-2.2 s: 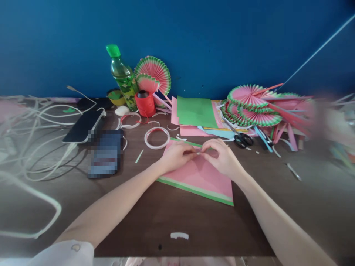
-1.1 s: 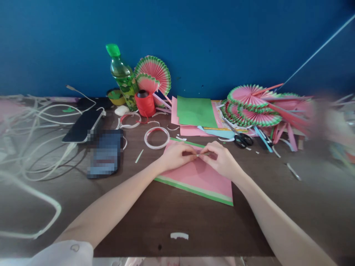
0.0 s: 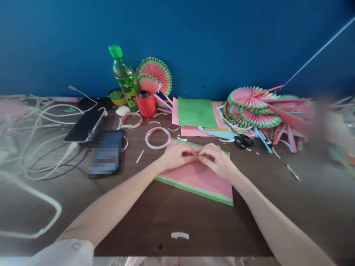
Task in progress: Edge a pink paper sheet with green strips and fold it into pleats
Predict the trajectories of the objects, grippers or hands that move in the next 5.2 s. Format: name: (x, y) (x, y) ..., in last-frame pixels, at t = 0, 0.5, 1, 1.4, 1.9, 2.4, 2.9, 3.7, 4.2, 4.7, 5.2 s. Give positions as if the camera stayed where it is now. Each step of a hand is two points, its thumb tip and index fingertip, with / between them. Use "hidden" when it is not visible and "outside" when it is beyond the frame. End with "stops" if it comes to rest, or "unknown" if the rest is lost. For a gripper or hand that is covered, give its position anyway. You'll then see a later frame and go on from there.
left hand: (197, 158)/(197, 160) (196, 154)/(197, 158) (197, 155)/(197, 161) (197, 155)/(196, 161) (197, 156)/(195, 161) (197, 155)/(195, 162) (194, 155)/(194, 158) (189, 143)/(192, 150) (197, 158)/(197, 161) (196, 155)/(197, 158) (199, 156)/(200, 159)
right hand: (198, 156)/(200, 162) (210, 146)/(206, 147) (200, 156)/(201, 162) (200, 156)/(203, 163) (199, 157)/(202, 163) (200, 157)/(203, 163) (227, 139)/(226, 143) (203, 156)/(203, 160) (200, 157)/(202, 161) (204, 156)/(202, 157) (203, 155)/(199, 157)

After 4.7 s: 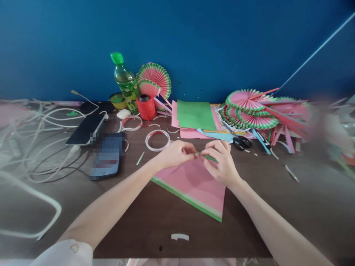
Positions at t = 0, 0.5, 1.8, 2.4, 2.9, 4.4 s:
pale green paper strip: (198, 155) (199, 156) (199, 154) (199, 154) (199, 154) (188, 156)
right hand: (203, 157)/(201, 158) (202, 156)/(199, 159) (203, 156)/(197, 157) (202, 156)/(197, 158) (203, 157)/(198, 159) (207, 153)/(200, 148)

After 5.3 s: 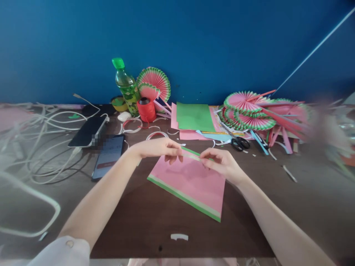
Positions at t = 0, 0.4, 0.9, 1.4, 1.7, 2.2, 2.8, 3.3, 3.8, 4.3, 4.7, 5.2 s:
pink paper sheet with green edges: (191, 180) (191, 180) (191, 180) (191, 180) (191, 180) (191, 180) (191, 180) (191, 180) (191, 180) (193, 178) (197, 177) (198, 175)
pale green paper strip: (192, 157) (193, 167) (197, 167) (197, 166) (196, 166) (197, 169) (197, 169) (195, 157) (207, 147) (220, 139) (228, 136) (219, 135)
white tape backing strip: hidden hidden hidden hidden hidden hidden hidden (178, 142) (163, 136) (150, 131) stops
left hand: (185, 155)/(183, 163) (183, 163)/(183, 170) (189, 160)/(193, 154) (194, 162)/(195, 164) (193, 164)/(192, 167) (194, 162)/(188, 168) (194, 161)/(190, 168) (171, 139)/(170, 142) (143, 124)/(145, 125) (188, 170)/(183, 162) (188, 163)/(185, 150) (177, 143)/(184, 139)
right hand: (200, 161)/(198, 162) (204, 172)/(195, 175) (197, 172)/(194, 179) (198, 170)/(187, 173) (197, 170)/(186, 173) (198, 169)/(187, 169) (199, 168)/(188, 169) (200, 164)/(188, 166) (208, 152)/(198, 149) (220, 145)/(210, 140) (228, 141)/(218, 137) (220, 143)/(209, 139)

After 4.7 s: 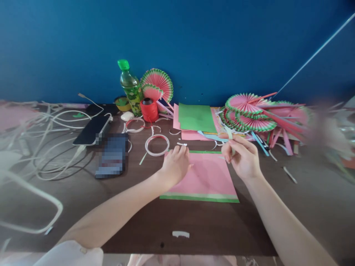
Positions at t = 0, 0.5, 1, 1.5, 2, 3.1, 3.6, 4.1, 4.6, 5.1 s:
pale green paper strip: (230, 136) (221, 136) (184, 139) (185, 148) (190, 151) (190, 155) stops
thin white tape roll: (157, 145) (157, 145) (157, 145) (157, 145) (157, 145) (157, 145) (155, 141) (149, 135) stops
left hand: (190, 163)/(187, 150) (179, 143)/(186, 139) (185, 131)/(187, 138) (179, 148)/(182, 145) (174, 151)/(178, 147) (171, 157)/(175, 156) (173, 155)/(175, 155) (172, 153)/(173, 154) (171, 154)/(173, 156) (173, 155)/(170, 156)
right hand: (230, 141)/(220, 137) (221, 143)/(211, 139) (193, 143)/(186, 143) (192, 148)/(187, 144) (202, 150)/(204, 156) (207, 155)/(208, 158) (206, 155)/(208, 158) (208, 160)/(211, 157) (209, 156)/(211, 157) (209, 155)/(213, 156)

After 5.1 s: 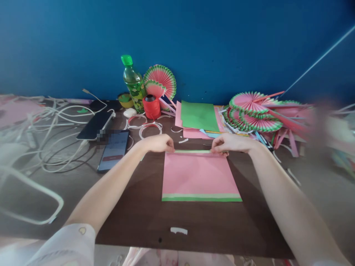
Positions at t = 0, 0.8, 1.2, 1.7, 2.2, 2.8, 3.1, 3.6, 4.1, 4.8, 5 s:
left hand: (173, 152)/(171, 153) (170, 152)/(167, 153) (170, 152)/(166, 153) (170, 153)/(166, 152) (171, 153)/(166, 153) (170, 153)/(165, 152) (168, 153)/(164, 152) (169, 151)/(164, 151) (173, 153)/(169, 152) (173, 152)/(169, 152) (177, 147)/(181, 146)

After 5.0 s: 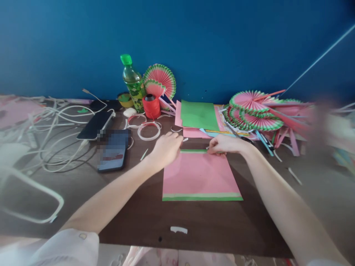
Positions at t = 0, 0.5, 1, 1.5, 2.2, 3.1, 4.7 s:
pink paper sheet with green edges: (199, 174) (199, 174) (199, 174) (199, 174) (199, 174) (197, 175) (180, 157)
pale green paper strip: (193, 152) (195, 152) (195, 152) (196, 152) (197, 152) (196, 153) (162, 147)
left hand: (177, 146)/(180, 145) (199, 167)/(204, 152) (199, 167)/(205, 153) (199, 167)/(205, 153) (199, 167)/(205, 153) (187, 169)/(186, 150) (164, 170)/(164, 157)
right hand: (209, 154)/(215, 154) (209, 153)/(213, 154) (209, 154)/(218, 154) (215, 153)/(222, 155) (224, 150)/(234, 152) (214, 153)/(229, 155) (245, 206)/(230, 200)

